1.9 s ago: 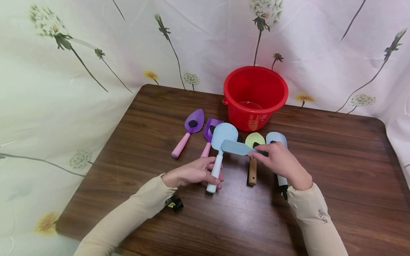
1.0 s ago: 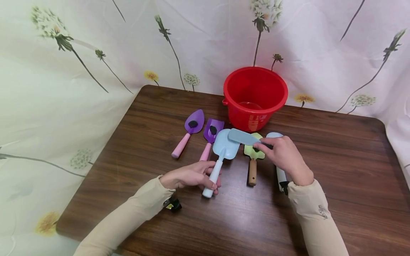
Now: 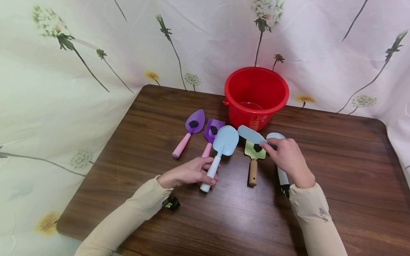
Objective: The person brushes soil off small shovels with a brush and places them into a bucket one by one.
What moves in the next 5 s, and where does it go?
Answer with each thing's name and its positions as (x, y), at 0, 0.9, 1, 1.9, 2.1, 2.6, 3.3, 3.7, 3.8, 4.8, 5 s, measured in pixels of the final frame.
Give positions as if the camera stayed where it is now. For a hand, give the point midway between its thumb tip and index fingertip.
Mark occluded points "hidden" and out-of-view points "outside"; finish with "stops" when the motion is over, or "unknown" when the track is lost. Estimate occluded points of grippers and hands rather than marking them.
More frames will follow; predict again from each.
blue-grey brush: (258, 139) (259, 137) (258, 137) (241, 148) (241, 147) (243, 143) (248, 136) (241, 146) (242, 145) (247, 135) (239, 150)
left hand: (208, 175) (210, 166) (210, 165) (213, 166) (212, 167) (211, 167) (212, 166) (211, 163) (212, 166) (217, 171) (217, 169)
right hand: (253, 146) (256, 144) (255, 144) (238, 154) (238, 154) (240, 148) (245, 144) (238, 153) (238, 152) (243, 144) (238, 154)

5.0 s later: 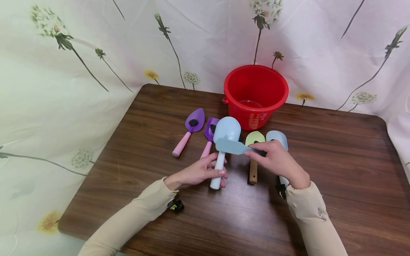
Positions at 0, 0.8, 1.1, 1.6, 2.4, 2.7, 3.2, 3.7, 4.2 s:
blue-grey brush: (239, 148) (251, 131) (244, 138) (239, 148) (250, 131) (239, 150) (241, 147) (247, 131) (237, 145)
left hand: (217, 168) (216, 176) (216, 173) (216, 172) (216, 176) (216, 172) (215, 174) (215, 178) (217, 174)
right hand: (237, 153) (247, 138) (242, 145) (237, 155) (245, 140) (237, 155) (238, 154) (243, 139) (233, 151)

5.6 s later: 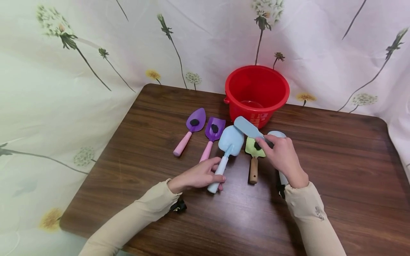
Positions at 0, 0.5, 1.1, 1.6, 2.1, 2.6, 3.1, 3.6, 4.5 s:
blue-grey brush: (252, 132) (234, 150) (237, 138) (248, 130) (236, 147) (232, 146) (234, 139) (245, 132) (235, 145)
right hand: (249, 141) (230, 157) (234, 144) (244, 138) (233, 152) (229, 150) (231, 144) (240, 138) (232, 149)

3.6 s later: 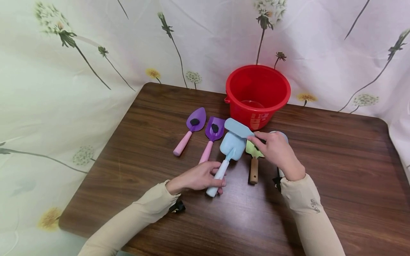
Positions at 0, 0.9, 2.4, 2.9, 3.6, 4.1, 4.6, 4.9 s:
blue-grey brush: (245, 132) (236, 145) (240, 148) (251, 131) (233, 151) (234, 146) (248, 131) (247, 132)
right hand: (241, 138) (233, 149) (238, 155) (247, 140) (231, 158) (233, 152) (244, 139) (246, 142)

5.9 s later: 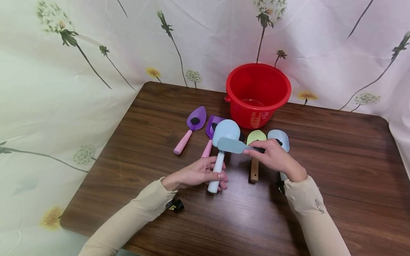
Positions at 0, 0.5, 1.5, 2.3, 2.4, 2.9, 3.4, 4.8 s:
light blue shovel with white handle: (222, 152) (222, 154) (226, 155) (226, 157) (224, 154) (222, 152) (225, 156) (229, 158)
blue-grey brush: (240, 147) (247, 133) (233, 146) (253, 128) (253, 128) (240, 149) (251, 132) (257, 129)
right hand: (237, 154) (242, 141) (233, 153) (251, 138) (250, 139) (239, 156) (248, 141) (254, 141)

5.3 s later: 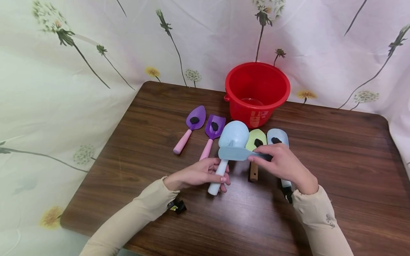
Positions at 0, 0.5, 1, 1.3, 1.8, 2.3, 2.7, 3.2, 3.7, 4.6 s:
light blue shovel with white handle: (226, 158) (226, 156) (226, 159) (226, 161) (229, 164) (229, 120) (233, 103) (240, 99) (243, 99) (263, 103)
blue-grey brush: (243, 154) (252, 148) (259, 141) (260, 140) (272, 132) (287, 132) (290, 133) (292, 134) (292, 135) (295, 136)
left hand: (219, 176) (216, 179) (214, 182) (212, 182) (212, 181) (214, 135) (216, 114) (221, 107) (225, 101) (230, 98)
right hand: (242, 160) (249, 154) (255, 149) (257, 147) (269, 140) (284, 141) (286, 143) (287, 144) (286, 144) (290, 145)

